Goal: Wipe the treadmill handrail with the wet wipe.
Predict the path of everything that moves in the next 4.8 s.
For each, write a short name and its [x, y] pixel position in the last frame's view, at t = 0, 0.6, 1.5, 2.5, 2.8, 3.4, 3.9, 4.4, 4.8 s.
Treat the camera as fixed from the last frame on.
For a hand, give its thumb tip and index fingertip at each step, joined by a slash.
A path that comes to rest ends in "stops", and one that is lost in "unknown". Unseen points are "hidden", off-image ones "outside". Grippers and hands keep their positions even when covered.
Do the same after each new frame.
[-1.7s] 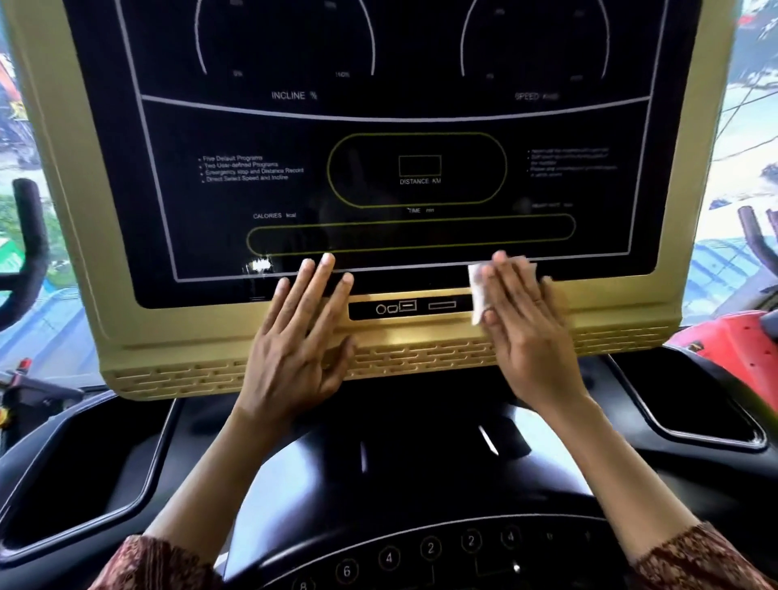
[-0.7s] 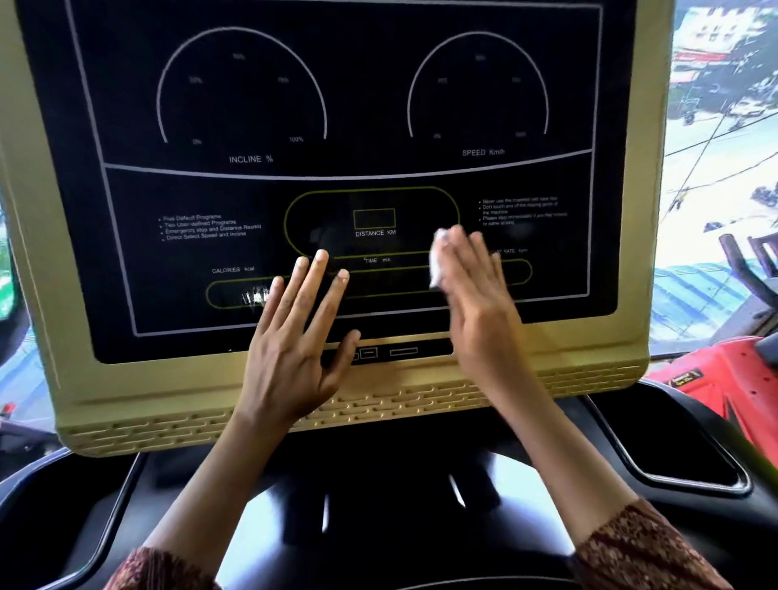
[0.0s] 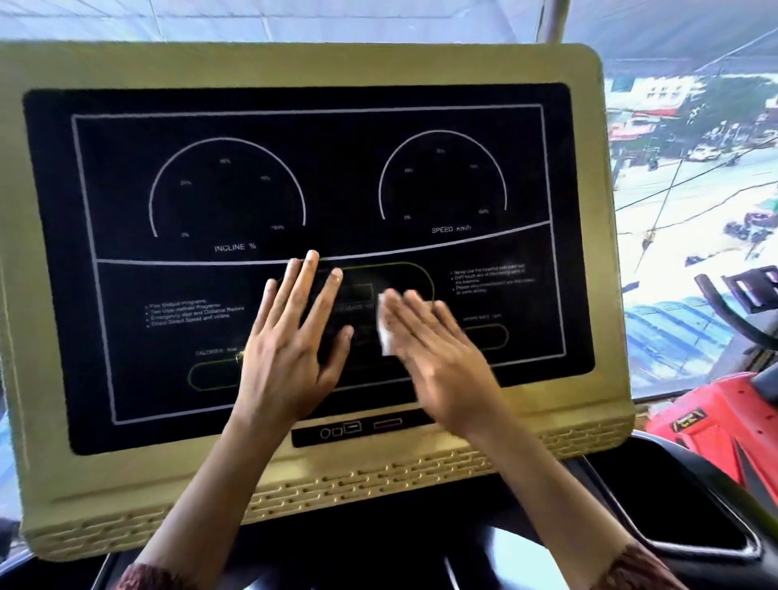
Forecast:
white wet wipe: [388, 324] [512, 331] [333, 266] [303, 243] [202, 189] [263, 396] [229, 438] [311, 453] [331, 484]
left hand: [346, 322]/[330, 265] [391, 317]/[374, 262] [335, 305]/[312, 250] [229, 307]/[206, 247] [177, 299]/[144, 240] [177, 395]/[153, 337] [167, 446]/[142, 382] [179, 483]/[149, 421] [194, 499]/[164, 441]
right hand: [410, 343]/[394, 298] [520, 347]/[524, 304] [362, 267]/[350, 222] [307, 267]/[290, 224] [195, 233]/[187, 186] [274, 433]/[240, 382] [271, 453]/[221, 416] [333, 472]/[293, 434] [342, 517]/[307, 476]

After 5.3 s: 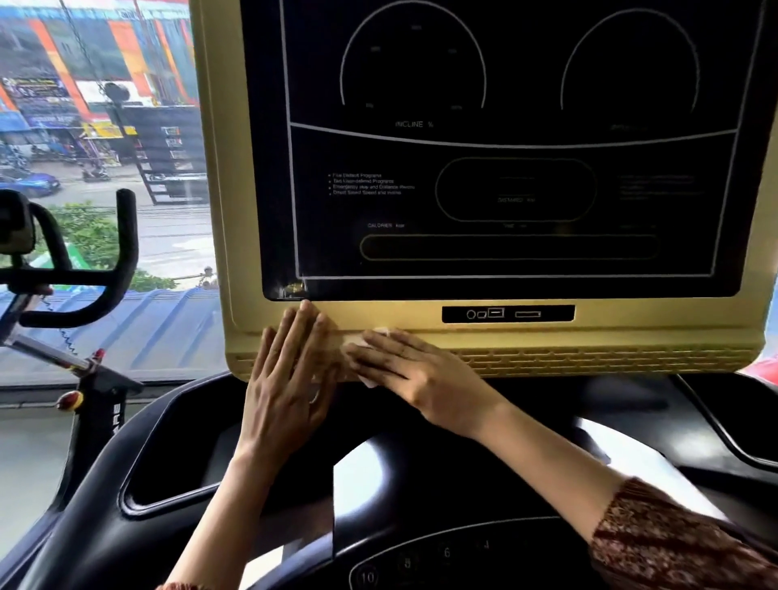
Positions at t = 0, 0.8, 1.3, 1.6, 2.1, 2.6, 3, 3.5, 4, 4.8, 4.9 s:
white wet wipe: [367, 355] [268, 331] [281, 268] [300, 272] [248, 122] [311, 265] [351, 191] [445, 184] [392, 105] [402, 283] [395, 256]
left hand: [324, 360]/[312, 312] [239, 359]/[226, 309] [245, 333]/[226, 280] [253, 313]/[233, 255] [253, 237]/[227, 176] [270, 269]/[259, 216] [294, 247]/[279, 189] [325, 233]/[310, 175] [346, 210]/[329, 139] [320, 304]/[316, 249] [307, 314]/[303, 262]
right hand: [396, 375]/[370, 348] [308, 335]/[271, 303] [298, 296]/[267, 250] [306, 298]/[276, 252] [259, 149]/[241, 103] [323, 279]/[289, 233] [373, 214]/[365, 165] [437, 211]/[447, 164] [393, 143]/[393, 94] [405, 306]/[407, 257] [392, 282]/[404, 236]

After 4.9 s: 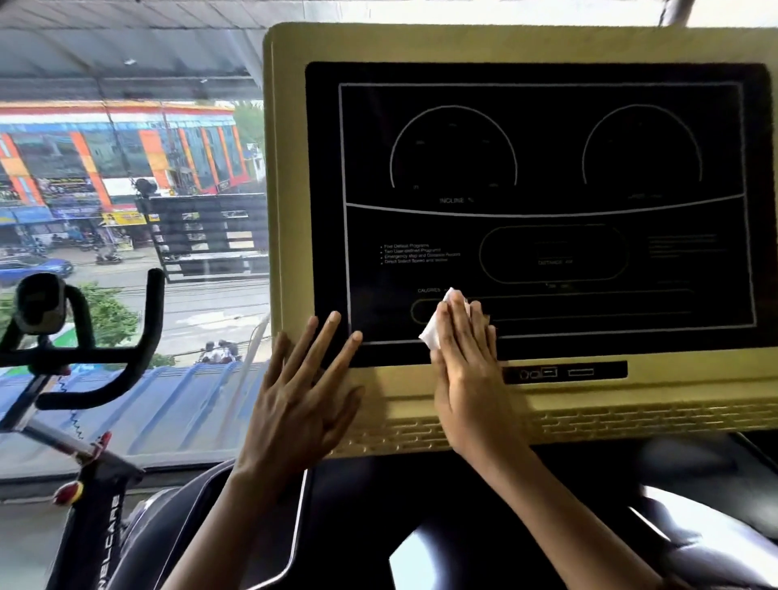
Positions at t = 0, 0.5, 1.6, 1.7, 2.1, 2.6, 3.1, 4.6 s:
white wet wipe: [442, 319] [340, 306] [468, 383] [507, 350] [466, 410] [394, 435] [381, 439] [479, 303]
left hand: [358, 381]/[353, 328] [300, 414]/[286, 363] [396, 395]/[398, 347] [396, 397]/[397, 346] [390, 409]/[387, 355] [362, 414]/[367, 368] [308, 431]/[307, 379] [384, 364]/[376, 309]
right hand: [442, 345]/[450, 299] [348, 343]/[333, 300] [492, 400]/[467, 360] [513, 377]/[512, 330] [475, 438]/[460, 386] [414, 449]/[382, 417] [397, 447]/[362, 418] [488, 325]/[483, 282]

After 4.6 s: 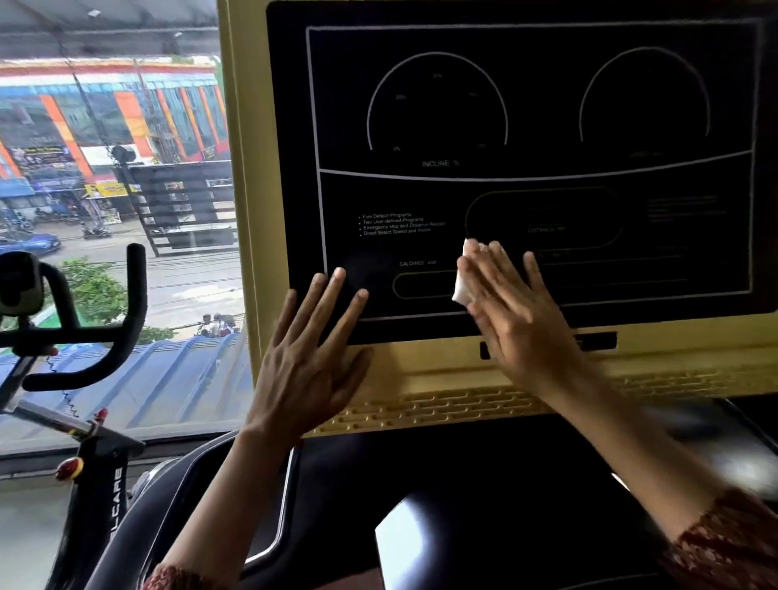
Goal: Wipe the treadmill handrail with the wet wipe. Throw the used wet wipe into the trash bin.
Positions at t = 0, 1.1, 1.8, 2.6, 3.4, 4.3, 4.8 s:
white wet wipe: [466, 275] [454, 308] [357, 253] [483, 321] [635, 281] hidden hidden
left hand: [366, 341]/[357, 284] [399, 352]/[389, 299] [312, 329]/[290, 272] [458, 335]/[449, 280] [548, 347]/[525, 297] unknown
right hand: [475, 298]/[470, 252] [470, 317]/[460, 275] [367, 270]/[359, 224] [498, 333]/[485, 290] [665, 307]/[644, 266] unknown

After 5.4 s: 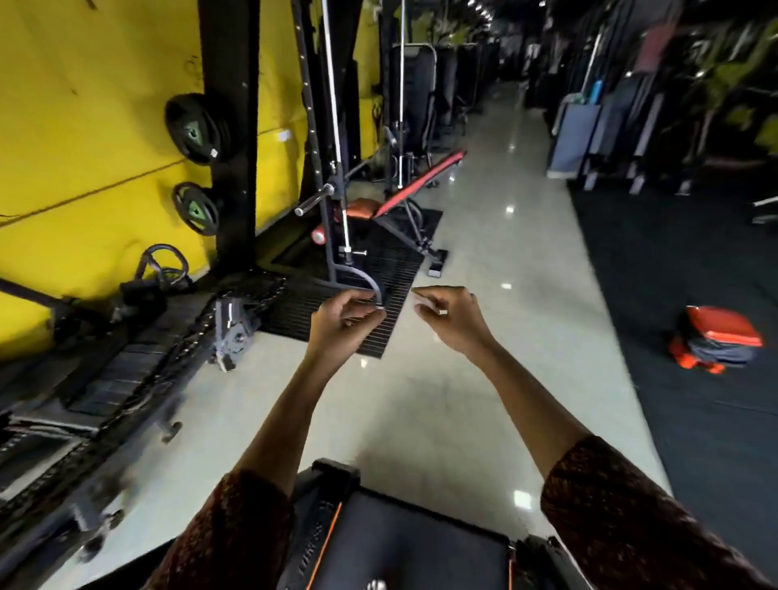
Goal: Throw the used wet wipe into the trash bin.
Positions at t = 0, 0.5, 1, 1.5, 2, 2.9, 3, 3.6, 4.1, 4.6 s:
white wet wipe: [425, 303] [482, 225] [519, 233] [578, 256] [639, 240] outside outside outside outside outside
left hand: [381, 319]/[374, 304] [455, 216]/[454, 207] [505, 224]/[504, 217] [562, 243]/[561, 238] [631, 225]/[633, 221] outside outside outside outside outside
right hand: [418, 309]/[411, 315] [480, 229]/[481, 232] [518, 234]/[512, 235] [576, 254]/[574, 251] [639, 235]/[641, 235] outside outside outside outside outside

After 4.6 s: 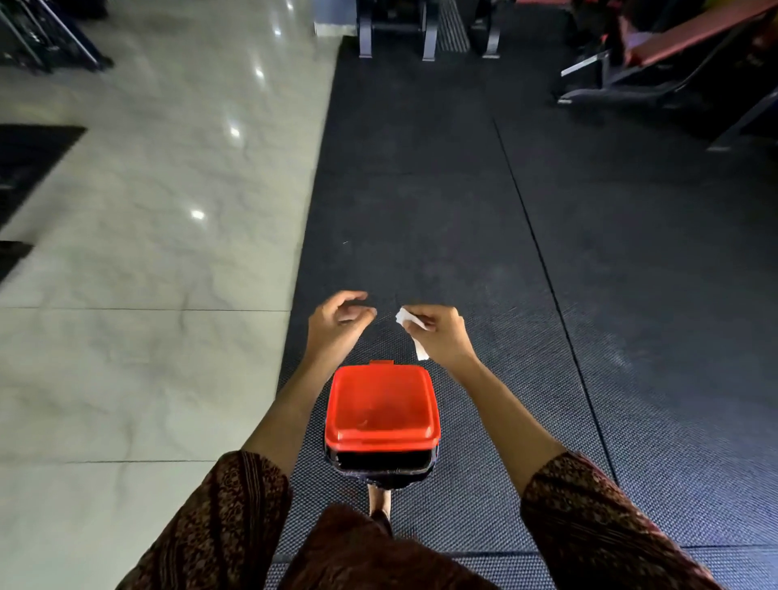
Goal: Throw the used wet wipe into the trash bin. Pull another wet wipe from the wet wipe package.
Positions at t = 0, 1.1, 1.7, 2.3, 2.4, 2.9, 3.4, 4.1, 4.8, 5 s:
white wet wipe: [412, 328] [389, 401] hidden hidden hidden hidden hidden hidden hidden hidden
left hand: [372, 312]/[369, 298] [361, 392]/[356, 383] [390, 381]/[387, 371] [560, 383]/[563, 368] [643, 437]/[637, 414] unknown
right hand: [409, 321]/[399, 314] [388, 402]/[390, 382] [411, 383]/[413, 369] [579, 396]/[588, 385] [648, 456]/[662, 444] unknown

